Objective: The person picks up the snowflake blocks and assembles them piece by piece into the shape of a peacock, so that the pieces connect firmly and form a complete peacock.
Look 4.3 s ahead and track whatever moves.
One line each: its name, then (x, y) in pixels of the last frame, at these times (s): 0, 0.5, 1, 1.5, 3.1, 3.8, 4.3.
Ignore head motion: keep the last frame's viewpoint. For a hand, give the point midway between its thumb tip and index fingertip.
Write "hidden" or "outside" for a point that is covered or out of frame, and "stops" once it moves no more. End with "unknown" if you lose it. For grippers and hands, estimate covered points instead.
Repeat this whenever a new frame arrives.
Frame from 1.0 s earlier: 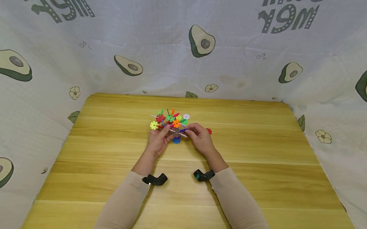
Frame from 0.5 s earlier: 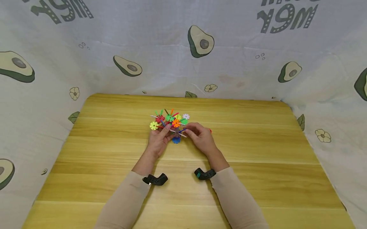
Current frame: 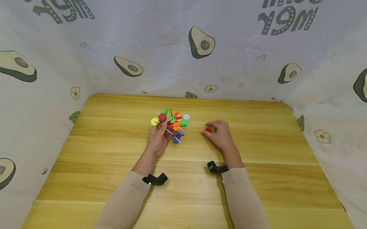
multicolored snowflake block assembly: (170, 125) (179, 138) (183, 152) stops
red snowflake block: (208, 130) (208, 127) (193, 129) (191, 132) hidden (185, 128) (186, 129)
purple snowflake block: hidden hidden (177, 135) (177, 135) hidden (193, 126) (190, 130)
left hand: (172, 121) (184, 129) (190, 139) (190, 140) (191, 140) stops
right hand: (211, 129) (212, 128) (201, 128) (199, 130) unknown

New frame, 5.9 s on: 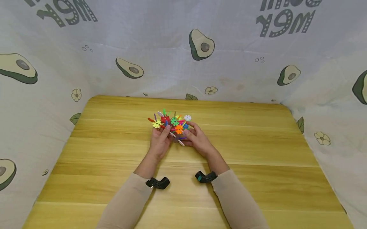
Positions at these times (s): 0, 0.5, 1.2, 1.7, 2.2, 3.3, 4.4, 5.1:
multicolored snowflake block assembly: (171, 126) (184, 128) (213, 129) (209, 128) (215, 129) stops
blue snowflake block: hidden (180, 140) (180, 140) (180, 140) (176, 136) (172, 145) (178, 133) (165, 119)
blue snowflake block: (185, 126) (185, 126) (185, 126) (185, 126) hidden (170, 128) (175, 132) (165, 125)
left hand: (174, 122) (183, 128) (180, 128) (188, 139) (183, 135) (175, 129) (179, 133) (171, 126)
right hand: (193, 125) (201, 125) (230, 124) (222, 119) (187, 130) (179, 143) (185, 134) (182, 136)

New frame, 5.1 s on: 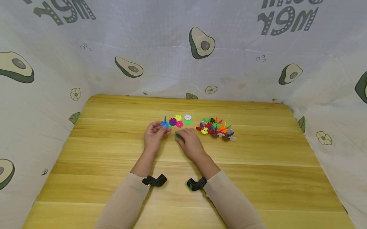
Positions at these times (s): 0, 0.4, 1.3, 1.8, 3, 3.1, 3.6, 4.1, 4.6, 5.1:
blue snowflake block: (165, 119) (168, 121) (173, 128) hidden (163, 122) (160, 124) (161, 128) (163, 129) stops
blue snowflake block: (165, 125) (169, 128) (174, 131) (176, 133) (168, 125) (166, 125) (168, 126) (169, 127) stops
dark green snowflake block: (178, 135) (180, 135) (179, 131) (180, 132) (172, 121) (168, 119) (166, 120) (167, 121) (167, 122) (169, 123)
pink snowflake block: (179, 124) (179, 124) (179, 124) (179, 124) (178, 130) (179, 130) (177, 130) (176, 131) stops
left hand: (171, 125) (174, 128) (178, 131) (180, 131) (171, 128) (170, 127) (173, 127) (175, 129) stops
right hand: (182, 136) (184, 136) (186, 133) (186, 134) (183, 130) (186, 128) (184, 131) (183, 133) stops

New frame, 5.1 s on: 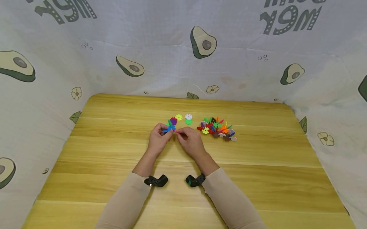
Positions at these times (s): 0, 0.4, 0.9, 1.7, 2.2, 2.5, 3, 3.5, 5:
multicolored snowflake block assembly: (217, 128) (217, 128) (217, 128) (217, 128) (217, 128) (217, 128) (217, 128) (211, 127) (196, 124)
blue snowflake block: (165, 131) (160, 129) hidden hidden (164, 134) (165, 135) (167, 137) (170, 139) hidden
blue snowflake block: (171, 128) (166, 126) (167, 126) (163, 127) (167, 130) (168, 131) hidden hidden hidden
dark green snowflake block: (170, 123) (163, 121) (163, 122) (158, 125) (163, 129) (165, 129) (166, 132) (167, 135) (173, 139)
pink snowflake block: (175, 132) (171, 128) (173, 126) (170, 125) (172, 127) (173, 127) (173, 127) (170, 125) (174, 125)
light green snowflake block: (189, 122) (187, 122) (180, 129) (180, 128) (178, 128) (177, 128) (178, 129) (174, 128) (180, 127)
left hand: (177, 131) (172, 127) (172, 124) (171, 125) (178, 128) (178, 128) (178, 123) (175, 124) (180, 126)
right hand: (183, 133) (186, 129) (187, 130) (187, 129) (185, 130) (184, 131) (186, 130) (220, 122) (206, 122)

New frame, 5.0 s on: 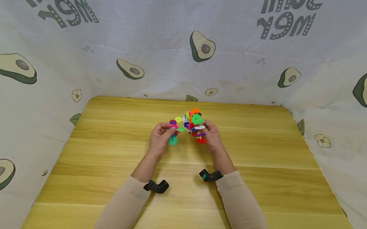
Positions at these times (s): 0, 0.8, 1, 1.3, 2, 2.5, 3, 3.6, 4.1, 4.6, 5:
multicolored snowflake block assembly: (195, 125) (191, 130) (191, 130) (190, 130) (182, 128) (194, 128) (211, 130) (218, 131) stops
dark green snowflake block: (173, 141) (175, 142) (175, 142) (175, 142) (174, 141) (193, 140) (219, 135) hidden hidden hidden hidden
light green snowflake block: hidden hidden hidden hidden hidden hidden (167, 128) (167, 128) (169, 128) (170, 139) (171, 138)
purple snowflake block: (173, 123) (173, 123) (173, 123) (173, 123) (173, 123) (173, 123) (173, 123) (172, 126) (171, 133) (177, 139) (172, 132)
red snowflake block: hidden hidden hidden hidden hidden hidden hidden (172, 122) (173, 123) (181, 137) (181, 139)
yellow snowflake block: (178, 120) (178, 120) (178, 120) (178, 120) (178, 120) (178, 120) (178, 120) (178, 120) (175, 122) (179, 127) (183, 132)
white snowflake block: (185, 119) (185, 119) (185, 119) (185, 119) (185, 119) (185, 119) (185, 119) (183, 118) (185, 119) (188, 127) (190, 128)
left hand: (180, 128) (179, 128) (180, 129) (181, 130) (179, 128) (188, 130) (179, 130) (180, 133) (178, 134) (181, 140) (175, 134)
right hand: (205, 124) (200, 126) (200, 126) (200, 126) (198, 121) (208, 123) (232, 120) (189, 123) (178, 127) (187, 136) (186, 139)

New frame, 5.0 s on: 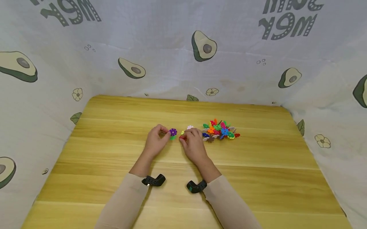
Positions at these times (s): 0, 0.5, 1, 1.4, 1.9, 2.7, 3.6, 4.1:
purple snowflake block: (173, 132) (173, 134) (173, 134) (173, 136) (165, 126) (170, 129) (173, 131) (168, 129)
red snowflake block: (182, 139) (178, 140) (179, 138) (179, 137) (171, 124) (172, 123) (174, 124) (164, 124)
yellow snowflake block: (183, 132) (183, 132) (183, 132) (183, 132) (182, 135) (182, 135) (179, 133) (173, 124)
white snowflake block: (190, 127) (190, 127) (190, 127) (190, 127) (190, 127) (190, 127) (190, 127) (184, 135)
left hand: (176, 133) (178, 133) (177, 133) (178, 135) (169, 127) (175, 129) (178, 131) (172, 125)

